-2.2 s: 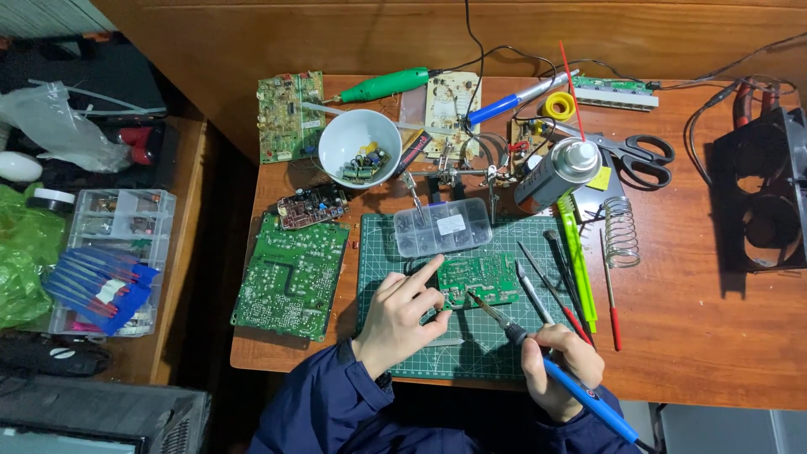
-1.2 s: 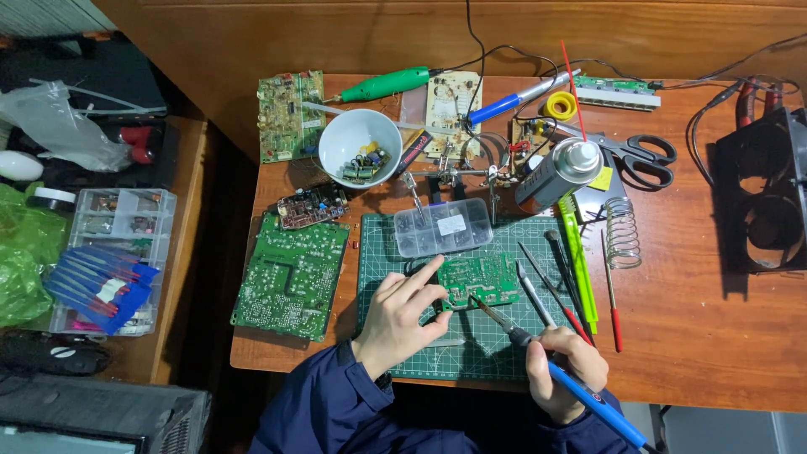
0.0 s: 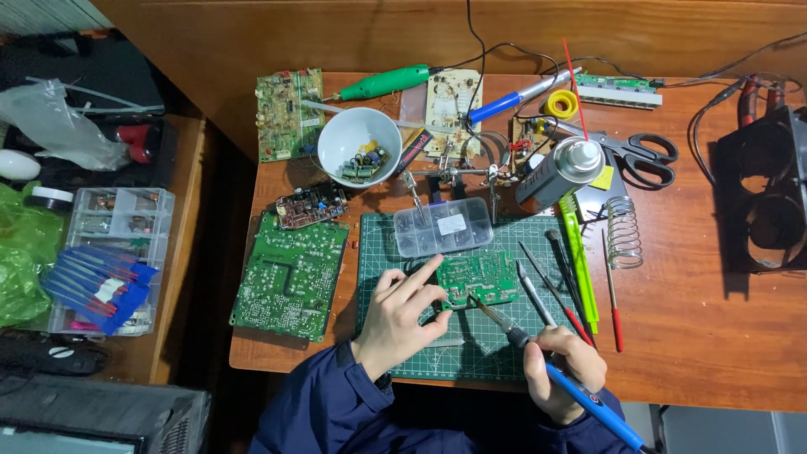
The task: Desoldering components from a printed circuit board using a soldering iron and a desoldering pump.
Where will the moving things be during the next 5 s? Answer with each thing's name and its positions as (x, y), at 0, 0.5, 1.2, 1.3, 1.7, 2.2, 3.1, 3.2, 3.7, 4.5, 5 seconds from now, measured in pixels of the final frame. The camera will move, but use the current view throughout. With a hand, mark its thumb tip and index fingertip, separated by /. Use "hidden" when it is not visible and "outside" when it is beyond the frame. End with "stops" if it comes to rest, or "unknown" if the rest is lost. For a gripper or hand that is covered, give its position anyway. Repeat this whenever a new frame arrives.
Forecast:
blue-handled soldering iron: (556, 373) (557, 375) (557, 375) (557, 375) (559, 376) (559, 373) (557, 369) (557, 369) (577, 367) (562, 365) (554, 368)
right hand: (530, 343)/(535, 351) (532, 344)/(536, 352) (533, 345)/(536, 352) (533, 346)/(535, 354) (535, 345)/(537, 355) (535, 343)/(539, 351) (533, 341)/(538, 346) (533, 341)/(538, 346) (554, 350)/(554, 340) (530, 336)/(543, 339) (521, 340)/(537, 344)

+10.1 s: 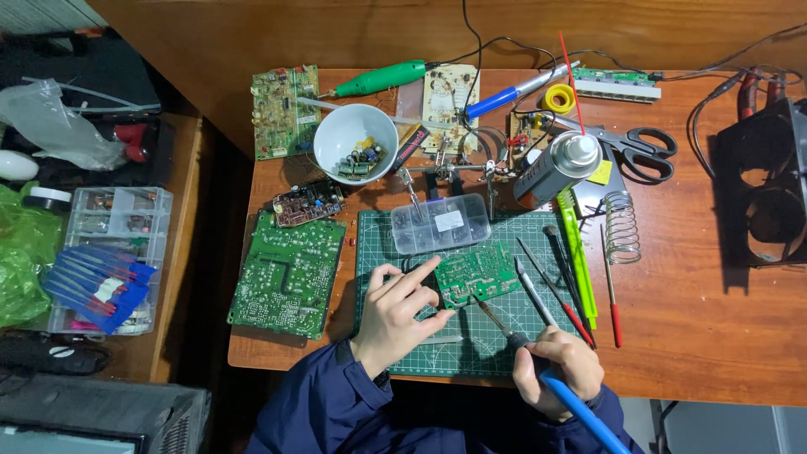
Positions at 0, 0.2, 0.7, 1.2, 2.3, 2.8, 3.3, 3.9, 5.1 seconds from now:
blue-handled soldering iron: (550, 380) (547, 380) (540, 377) (536, 377) (586, 383) (606, 386) (608, 389) (586, 390) (539, 382)
right hand: (519, 348)/(530, 352) (516, 348)/(528, 352) (508, 348)/(521, 347) (504, 348)/(519, 350) (569, 354)/(574, 358) (584, 348)/(586, 359) (581, 349)/(584, 362) (563, 359)/(568, 367) (513, 352)/(519, 358)

